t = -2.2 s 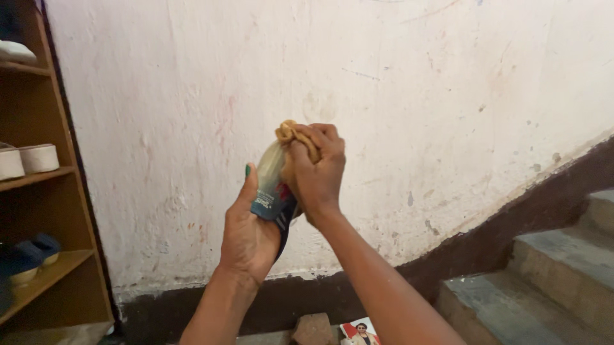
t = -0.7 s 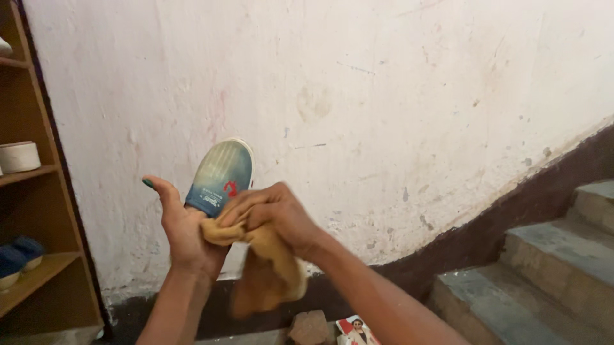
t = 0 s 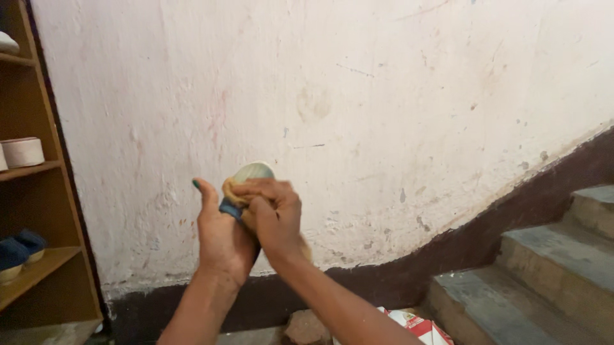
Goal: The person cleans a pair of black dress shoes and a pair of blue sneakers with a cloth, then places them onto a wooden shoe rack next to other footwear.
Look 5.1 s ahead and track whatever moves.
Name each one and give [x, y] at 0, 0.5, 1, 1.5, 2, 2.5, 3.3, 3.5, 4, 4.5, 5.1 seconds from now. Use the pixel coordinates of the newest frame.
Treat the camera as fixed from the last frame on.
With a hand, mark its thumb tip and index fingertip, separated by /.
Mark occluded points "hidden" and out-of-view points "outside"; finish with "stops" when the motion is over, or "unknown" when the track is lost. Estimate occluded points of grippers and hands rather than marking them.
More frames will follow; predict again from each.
blue slip-on sneaker: [236, 203] [236, 208] [228, 206] [216, 208] [211, 235] [215, 220] [189, 232] [221, 223] [206, 230] [204, 220] [205, 239]
tan cleaning cloth: [246, 203] [273, 186] [242, 194] [250, 205] [280, 218] [285, 187] [240, 227] [269, 175] [276, 212] [248, 190] [290, 216]
left hand: [191, 183]/[254, 175] [178, 182]/[250, 178] [183, 181]/[247, 178] [188, 183]/[238, 181] [265, 238]/[267, 231] [251, 236]/[248, 230] [253, 227]/[257, 211] [265, 241]/[264, 226] [259, 240]/[262, 218] [209, 208]/[228, 200] [254, 239]/[264, 231]
right hand: [257, 202]/[239, 186] [283, 179]/[271, 166] [255, 210]/[239, 197] [261, 184]/[243, 179] [247, 203]/[226, 204] [290, 170]/[275, 161] [240, 205]/[221, 211] [276, 169]/[259, 161] [248, 204]/[229, 209] [251, 184]/[233, 189] [232, 210]/[212, 218]

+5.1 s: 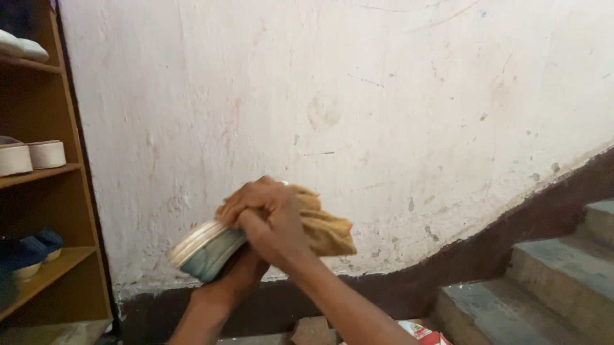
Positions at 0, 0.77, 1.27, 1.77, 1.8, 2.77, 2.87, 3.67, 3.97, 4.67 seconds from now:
blue slip-on sneaker: [221, 241] [225, 224] [208, 240] [223, 234] [225, 235] [215, 228] [206, 235] [235, 214] [252, 206] [251, 203]
tan cleaning cloth: [305, 220] [279, 182] [293, 225] [251, 196] [253, 197] [266, 194] [300, 217] [290, 197] [269, 174] [293, 196]
left hand: [268, 243]/[278, 235] [219, 214]/[240, 205] [233, 231]/[252, 232] [273, 235]/[275, 223] [276, 235]/[279, 223] [267, 232]/[266, 219] [266, 231]/[264, 210] [276, 231]/[277, 210] [254, 196]/[270, 186] [209, 171]/[272, 169]
right hand: [250, 213]/[231, 220] [283, 176]/[272, 169] [233, 224]/[208, 231] [248, 192]/[228, 194] [249, 194]/[230, 194] [255, 182]/[232, 180] [240, 199]/[215, 207] [296, 166]/[284, 152] [272, 190]/[255, 168] [306, 164]/[296, 155]

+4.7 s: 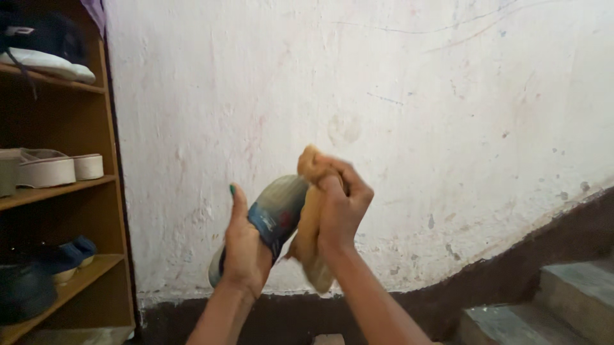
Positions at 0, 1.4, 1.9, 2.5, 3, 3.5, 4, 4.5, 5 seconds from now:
blue slip-on sneaker: [269, 218] [289, 221] [297, 224] [278, 205] [297, 230] [269, 230] [267, 221] [287, 234] [269, 205]
tan cleaning cloth: [310, 213] [299, 194] [311, 192] [277, 229] [326, 195] [284, 223] [309, 258] [302, 197] [254, 229]
left hand: [231, 187]/[289, 186] [264, 197]/[307, 190] [273, 199]/[311, 193] [217, 199]/[262, 200] [258, 202]/[312, 203] [232, 204]/[285, 201] [219, 198]/[279, 194] [261, 212]/[310, 202] [205, 211]/[253, 203]
right hand: [322, 182]/[313, 173] [301, 204]/[298, 182] [314, 204]/[311, 182] [266, 235]/[248, 219] [331, 197]/[314, 183] [281, 223]/[266, 206] [331, 208]/[324, 185] [298, 205]/[305, 189] [261, 241]/[255, 224]

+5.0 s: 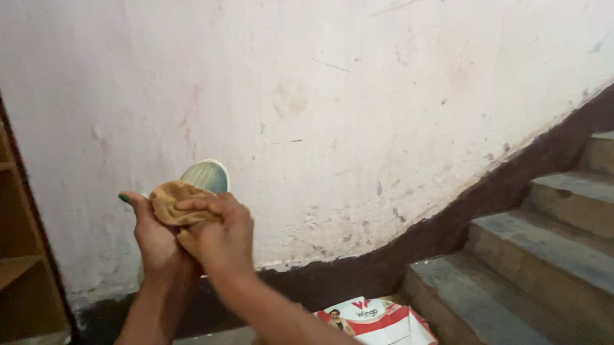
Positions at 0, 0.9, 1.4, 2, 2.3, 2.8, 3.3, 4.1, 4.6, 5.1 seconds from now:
blue slip-on sneaker: [203, 182] [166, 220] [195, 204] [146, 231] [175, 216] [168, 222] [179, 210] [174, 218] [195, 203] [181, 204]
tan cleaning cloth: [184, 211] [196, 170] [251, 134] [180, 181] [217, 152] [214, 168] [221, 146] [213, 164] [261, 149] [217, 149]
left hand: [119, 195]/[183, 182] [169, 167]/[228, 155] [248, 184]/[254, 174] [231, 202]/[231, 178] [230, 219]/[228, 214] [228, 224]/[228, 214] [227, 212]/[227, 191] [226, 220]/[229, 198] [231, 212]/[222, 197] [238, 194]/[241, 168]
right hand: [194, 223]/[185, 205] [214, 190]/[187, 165] [262, 149]/[244, 127] [194, 196]/[164, 192] [226, 161]/[198, 156] [216, 171]/[189, 170] [237, 158]/[213, 150] [224, 175]/[200, 173] [269, 158]/[258, 139] [243, 175]/[210, 148]

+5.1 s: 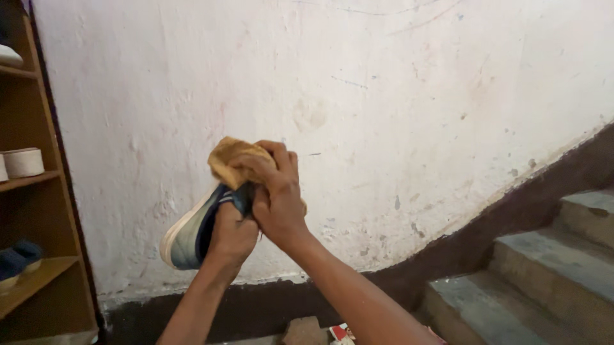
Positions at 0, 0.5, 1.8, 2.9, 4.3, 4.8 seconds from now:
blue slip-on sneaker: [207, 213] [220, 201] [225, 201] [225, 196] [220, 186] [249, 193]
tan cleaning cloth: [242, 163] [271, 147] [232, 186] [236, 185] [257, 238] [277, 168]
left hand: [258, 205]/[262, 181] [248, 183]/[262, 175] [161, 177]/[233, 161] [160, 173]/[242, 166] [143, 187]/[227, 175] [201, 168]/[273, 162]
right hand: [264, 187]/[235, 163] [281, 175]/[268, 146] [243, 199]/[222, 179] [243, 208]/[229, 185] [257, 219]/[246, 209] [270, 182]/[263, 156]

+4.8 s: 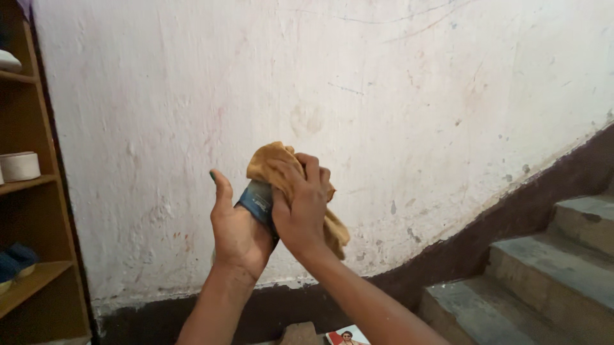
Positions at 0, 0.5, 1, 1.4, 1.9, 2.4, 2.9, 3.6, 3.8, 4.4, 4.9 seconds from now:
blue slip-on sneaker: [255, 199] [257, 183] [248, 199] [240, 199] [228, 178] [244, 195] [234, 178] [243, 199] [232, 200] [240, 192] [230, 201]
tan cleaning cloth: [284, 174] [246, 211] [302, 178] [262, 149] [233, 198] [271, 148] [238, 203] [266, 160] [250, 175] [287, 152] [251, 178]
left hand: [209, 174]/[279, 168] [181, 186]/[234, 188] [184, 175]/[255, 164] [189, 180]/[247, 170] [175, 183]/[228, 176] [206, 164]/[253, 161] [185, 163]/[240, 163] [214, 161]/[263, 154] [193, 166]/[242, 160] [172, 165]/[254, 161] [184, 174]/[255, 167]
right hand: [277, 188]/[270, 162] [252, 219]/[235, 210] [300, 159]/[294, 142] [258, 170]/[255, 144] [244, 212]/[234, 197] [269, 165]/[267, 141] [247, 218]/[234, 206] [266, 182]/[258, 151] [251, 198]/[234, 174] [288, 159]/[276, 140] [252, 199]/[230, 176]

